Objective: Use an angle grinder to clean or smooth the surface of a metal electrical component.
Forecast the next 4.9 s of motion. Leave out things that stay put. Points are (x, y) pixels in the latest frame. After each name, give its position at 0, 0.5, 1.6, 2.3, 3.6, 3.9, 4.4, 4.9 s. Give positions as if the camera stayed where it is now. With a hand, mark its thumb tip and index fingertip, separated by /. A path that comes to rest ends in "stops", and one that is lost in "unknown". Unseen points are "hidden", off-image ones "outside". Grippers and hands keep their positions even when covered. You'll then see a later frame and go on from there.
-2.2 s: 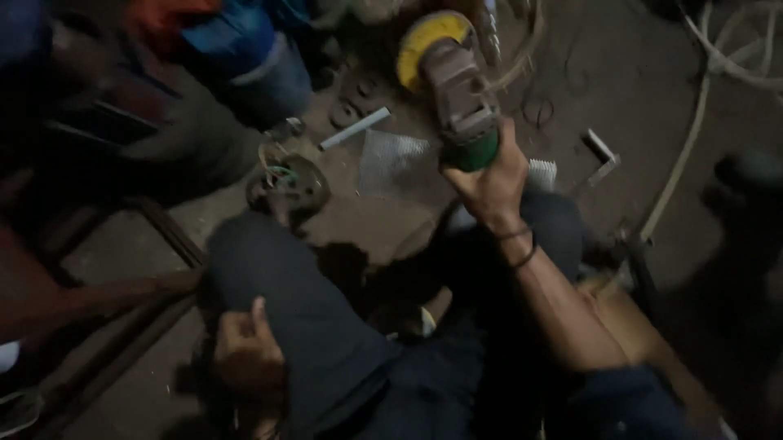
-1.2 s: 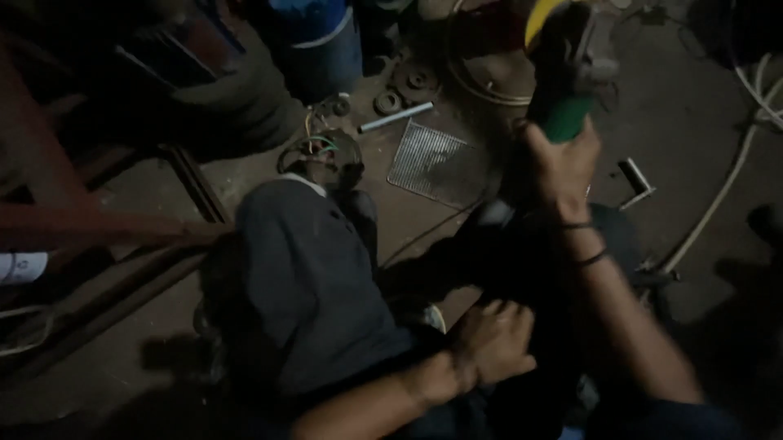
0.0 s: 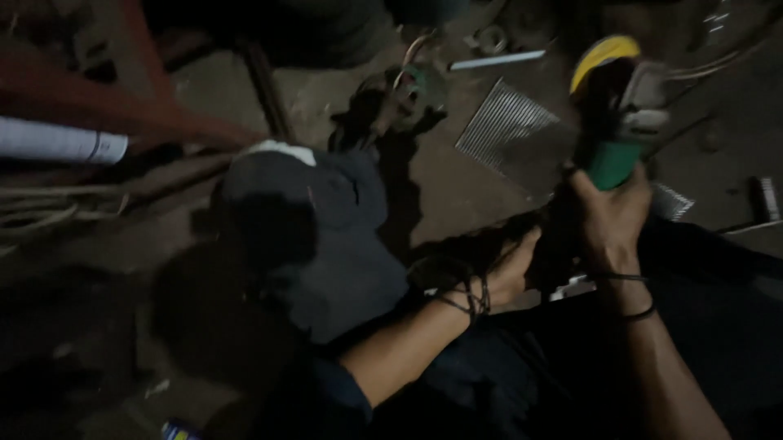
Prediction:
green angle grinder with yellow disc: (621, 125) (597, 127) (627, 138) (585, 132) (583, 121) (598, 116) (548, 116) (543, 117)
rusty metal component with colored wires: (383, 112) (393, 122) (476, 84) (476, 86) (458, 91) (448, 79) (438, 77) (436, 94)
left hand: (535, 227)/(535, 238) (425, 151)/(405, 150) (442, 45)/(493, 102) (438, 54)/(485, 107) (439, 61)/(475, 113) (408, 38)/(461, 67) (397, 51)/(404, 55) (417, 114)/(401, 74)
right hand: (580, 177)/(602, 163) (561, 172)/(584, 161) (570, 191)/(622, 144) (529, 172)/(582, 154) (529, 164)/(582, 144) (532, 164)/(588, 139) (494, 165)/(547, 146) (494, 169)/(543, 150)

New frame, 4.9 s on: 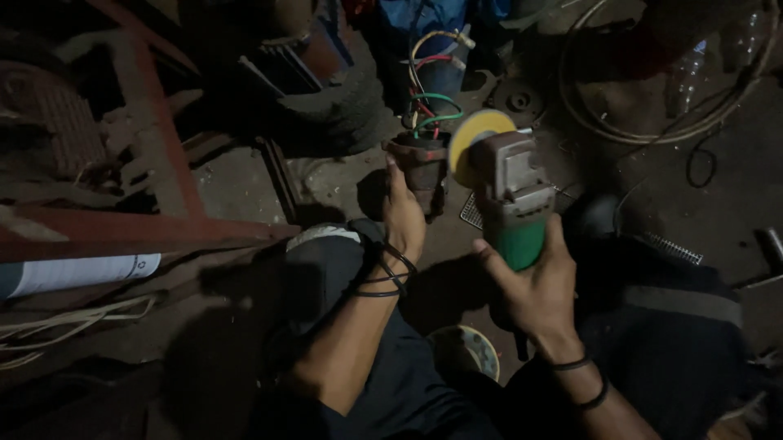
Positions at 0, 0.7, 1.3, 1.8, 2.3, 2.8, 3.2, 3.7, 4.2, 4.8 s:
green angle grinder with yellow disc: (510, 198) (513, 193) (543, 194) (512, 199) (513, 197) (522, 192) (574, 198) (559, 197) stops
rusty metal component with colored wires: (421, 169) (425, 169) (428, 165) (423, 166) (421, 165) (427, 163) (453, 160) (459, 157) (457, 155) (451, 155)
left hand: (406, 186)/(389, 154) (416, 183)/(400, 152) (394, 155)/(444, 181) (400, 168)/(404, 181) (401, 166)/(397, 179) (407, 168)/(408, 156) (456, 167)/(453, 176) (462, 167)/(458, 189) (459, 169)/(455, 187) (466, 172)/(451, 188)
right hand: (469, 247)/(516, 225) (468, 244)/(518, 220) (498, 237)/(546, 219) (475, 245)/(528, 220) (475, 244)/(526, 219) (482, 244)/(530, 217) (519, 240)/(567, 224) (509, 236)/(553, 228) stops

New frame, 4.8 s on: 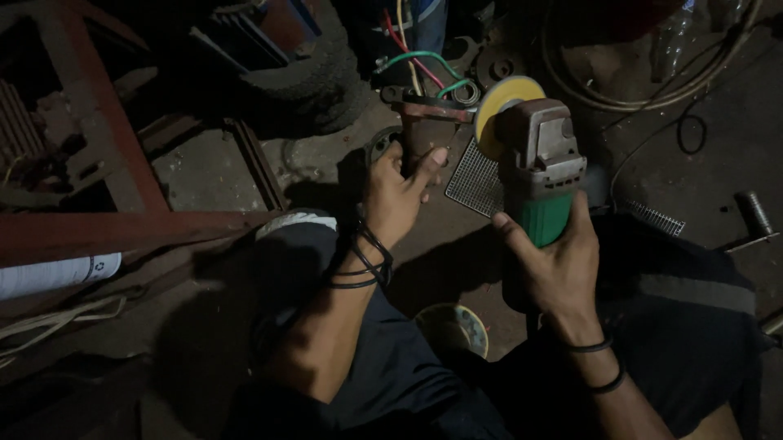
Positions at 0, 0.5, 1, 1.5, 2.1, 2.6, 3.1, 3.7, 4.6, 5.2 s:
green angle grinder with yellow disc: (538, 170) (539, 169) (540, 169) (536, 165) (527, 166) (523, 165) (525, 164) (527, 163) (519, 162) (524, 156)
left hand: (444, 148)/(430, 166) (441, 148)/(428, 165) (429, 142)/(429, 160) (439, 139)/(408, 134) (438, 147)/(389, 131) (443, 149)/(394, 131) (442, 152)/(389, 129) (444, 155)/(391, 130) (428, 162)/(397, 128) (440, 156)/(392, 135)
right hand: (489, 216)/(539, 202) (491, 212)/(539, 198) (488, 216)/(534, 199) (490, 217)/(541, 196) (480, 212)/(542, 186) (477, 214)/(537, 189) (479, 214)/(538, 189) (480, 210)/(539, 185) (473, 213)/(537, 184) (479, 207)/(543, 182)

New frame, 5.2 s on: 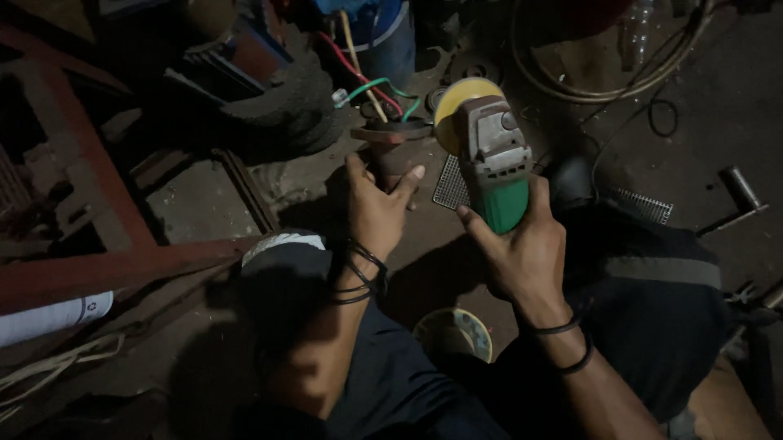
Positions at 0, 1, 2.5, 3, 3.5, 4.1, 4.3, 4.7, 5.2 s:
green angle grinder with yellow disc: (492, 159) (489, 165) (483, 164) (484, 162) (480, 164) (481, 160) (477, 158) (484, 139) (524, 107)
rusty metal component with colored wires: (395, 153) (394, 151) (392, 145) (394, 143) (399, 149) (406, 145) (403, 142) (366, 126) (322, 83)
left hand: (415, 167)/(369, 152) (422, 166)/(378, 154) (420, 158)/(388, 154) (405, 165)/(382, 155) (406, 178)/(390, 152) (405, 152)/(403, 140) (404, 158)/(405, 143) (386, 154)/(381, 163) (345, 100)/(337, 132)
right hand: (455, 213)/(515, 182) (457, 218)/(516, 182) (453, 216)/(512, 181) (452, 216)/(508, 184) (447, 216)/(501, 185) (449, 213)/(504, 177) (448, 215)/(502, 179) (461, 208)/(509, 171) (497, 168)/(536, 144)

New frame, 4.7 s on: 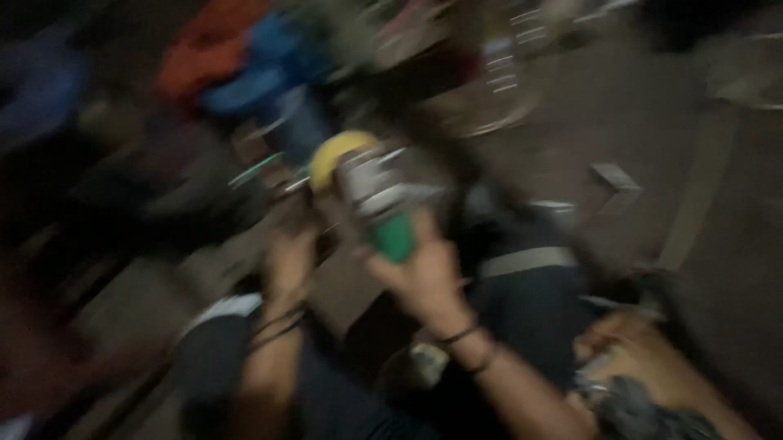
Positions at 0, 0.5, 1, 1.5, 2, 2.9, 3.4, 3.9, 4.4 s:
green angle grinder with yellow disc: (373, 199) (398, 168) (388, 179) (377, 181) (376, 190) (382, 194) (383, 192) (378, 191) (375, 193)
rusty metal component with colored wires: (289, 205) (239, 178) (230, 193) (270, 203) (303, 194) (305, 197) (308, 194) stops
left hand: (312, 225)/(311, 234) (263, 188)/(264, 216) (257, 202)/(266, 219) (274, 197)/(288, 195) (315, 202)/(308, 211) (316, 203)/(302, 206) (318, 202)/(303, 205) (331, 202)/(307, 201) (327, 214)/(306, 203)
right hand: (367, 261)/(404, 220) (388, 221)/(421, 193) (377, 225)/(405, 199) (351, 232)/(390, 208) (355, 244)/(398, 212) (359, 244)/(404, 211) (360, 241)/(403, 211) (359, 244)/(403, 209) (357, 247)/(401, 210)

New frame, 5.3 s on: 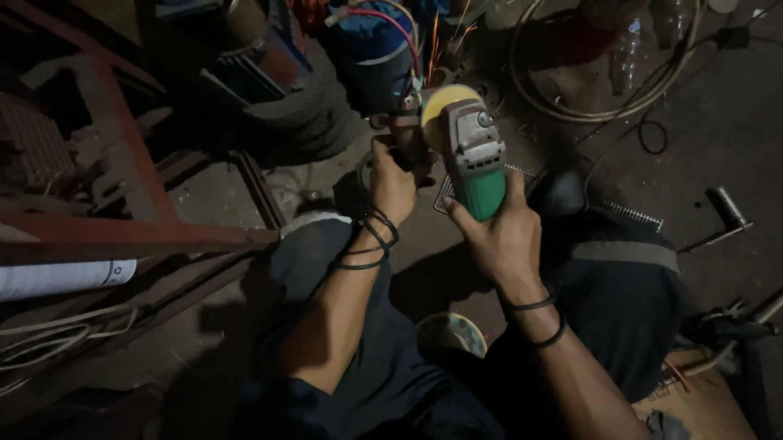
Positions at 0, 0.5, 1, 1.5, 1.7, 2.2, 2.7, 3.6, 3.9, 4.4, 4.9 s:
green angle grinder with yellow disc: (472, 154) (481, 153) (489, 149) (507, 144) (504, 142) (484, 146) (483, 148) (473, 154) (476, 158) (483, 149) (481, 151)
left hand: (411, 162)/(394, 142) (414, 166)/(393, 144) (421, 162)/(393, 144) (419, 156)/(403, 160) (426, 155)/(405, 166) (417, 155)/(403, 171) (418, 156)/(404, 174) (412, 157)/(395, 172) (410, 157)/(381, 152) (412, 154)/(386, 149) (417, 155)/(393, 145)
right hand: (444, 203)/(493, 179) (448, 203)/(500, 181) (452, 196)/(502, 179) (470, 187)/(519, 171) (467, 189)/(513, 172) (453, 196)/(496, 178) (453, 198)/(495, 176) (455, 201)/(494, 182) (454, 204)/(493, 185) (455, 195)/(500, 176) (450, 193)/(495, 179)

